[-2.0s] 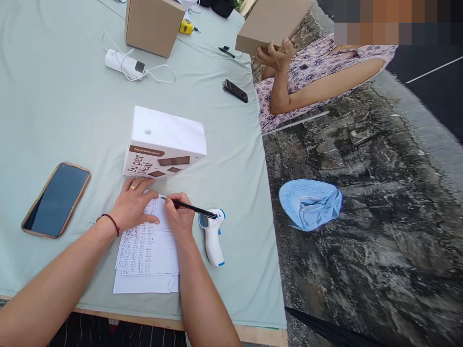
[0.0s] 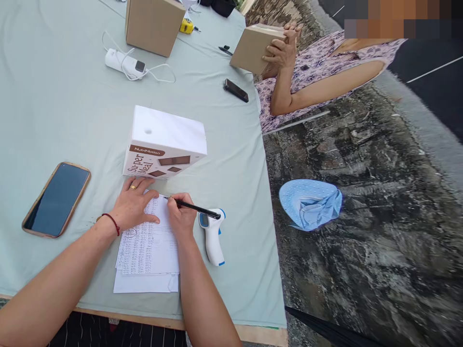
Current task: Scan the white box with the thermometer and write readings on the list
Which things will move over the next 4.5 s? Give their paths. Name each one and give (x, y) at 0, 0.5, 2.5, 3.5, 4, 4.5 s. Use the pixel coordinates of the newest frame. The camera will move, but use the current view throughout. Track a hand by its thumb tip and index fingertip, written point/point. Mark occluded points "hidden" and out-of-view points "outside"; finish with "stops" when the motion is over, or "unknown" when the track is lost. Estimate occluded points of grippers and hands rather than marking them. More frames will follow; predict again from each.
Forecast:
white Super Meal box: (165, 146) (165, 146) (164, 154) hidden hidden (146, 137)
white and blue infrared thermometer: (213, 234) (213, 234) (213, 234) (173, 203) (171, 206) (181, 208)
black pen: (193, 207) (193, 207) (195, 224) stops
right hand: (172, 199)/(171, 202) (172, 199)/(172, 202) (195, 211)/(209, 188) (172, 207)/(162, 200) (170, 212)/(162, 204) (173, 217)/(168, 209)

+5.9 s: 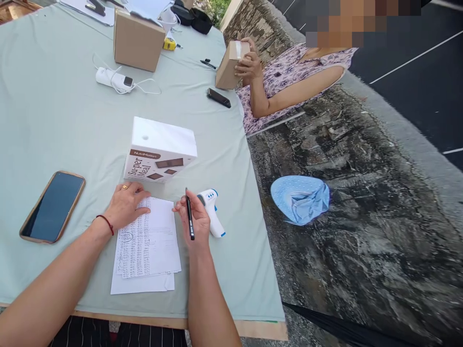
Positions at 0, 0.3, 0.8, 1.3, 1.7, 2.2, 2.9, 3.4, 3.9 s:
black pen: (190, 215) (191, 217) (183, 213) stops
right hand: (183, 206)/(185, 193) (176, 204)/(173, 200) (163, 204)/(164, 207) (161, 204)/(161, 208) (161, 205)/(160, 208) (162, 204)/(162, 208) stops

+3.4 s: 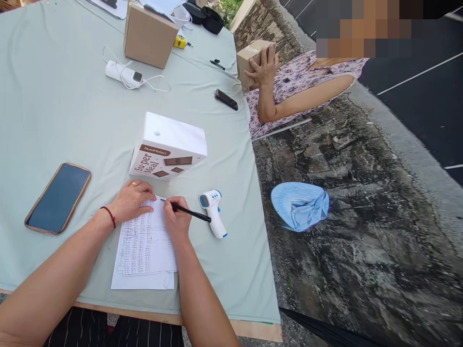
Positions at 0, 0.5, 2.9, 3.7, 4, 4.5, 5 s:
white Super Meal box: (169, 147) (169, 147) hidden (166, 158) stops
white and blue infrared thermometer: (213, 212) (213, 212) (213, 212) (213, 212) (211, 205) (193, 167) (187, 171)
right hand: (167, 202)/(167, 205) (168, 202)/(168, 206) (205, 202)/(207, 190) (179, 201)/(179, 186) (206, 216)/(211, 213) (191, 177)/(182, 187) (184, 177)/(176, 182)

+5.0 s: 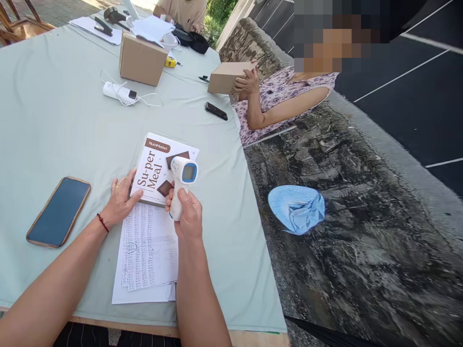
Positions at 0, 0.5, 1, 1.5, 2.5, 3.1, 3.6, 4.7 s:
white Super Meal box: (161, 169) (162, 170) (158, 163) (154, 157) (159, 163) (167, 168) stops
white and blue infrared thermometer: (181, 181) (176, 182) (197, 200) (214, 212) (210, 208) (206, 218) stops
black pen: (179, 218) (179, 218) (179, 218) (179, 218) (179, 218) (180, 206) (193, 221) (181, 230)
right hand: (179, 187)/(172, 192) (176, 188)/(171, 193) (186, 207)/(187, 204) (202, 214)/(196, 220) (195, 215)/(209, 210) (179, 214)/(183, 206) (195, 218)/(194, 207) (163, 217)/(158, 215)

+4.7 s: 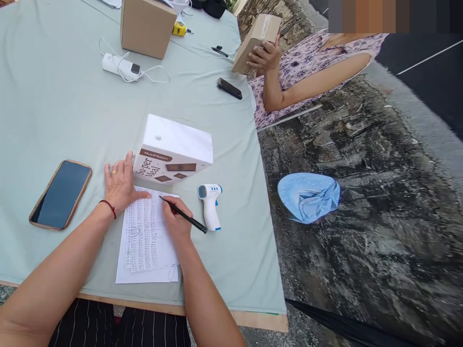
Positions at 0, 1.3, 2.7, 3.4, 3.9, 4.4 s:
black pen: (184, 215) (186, 215) (191, 218) (192, 222) (178, 219) (178, 219)
left hand: (150, 194)/(133, 152) (149, 196)/(132, 151) (148, 195)/(131, 150) (147, 190)/(131, 149) (142, 179)/(134, 149) (146, 178)/(137, 155)
right hand: (166, 203)/(161, 201) (168, 203)/(163, 202) (173, 202)/(169, 200) (185, 203)/(182, 195) (192, 206)/(183, 192) unknown

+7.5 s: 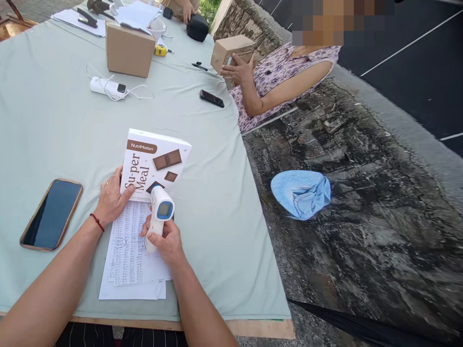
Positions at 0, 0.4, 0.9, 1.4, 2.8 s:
white and blue infrared thermometer: (158, 215) (178, 213) (199, 200) (200, 208) (200, 208)
left hand: (134, 185)/(129, 169) (134, 184)/(128, 166) (140, 192)/(128, 166) (136, 190)/(126, 168) (141, 206)/(123, 163)
right hand: (145, 235)/(148, 225) (157, 230)/(163, 224) (187, 212)/(201, 202) (178, 213)/(182, 207) (156, 214)/(153, 212)

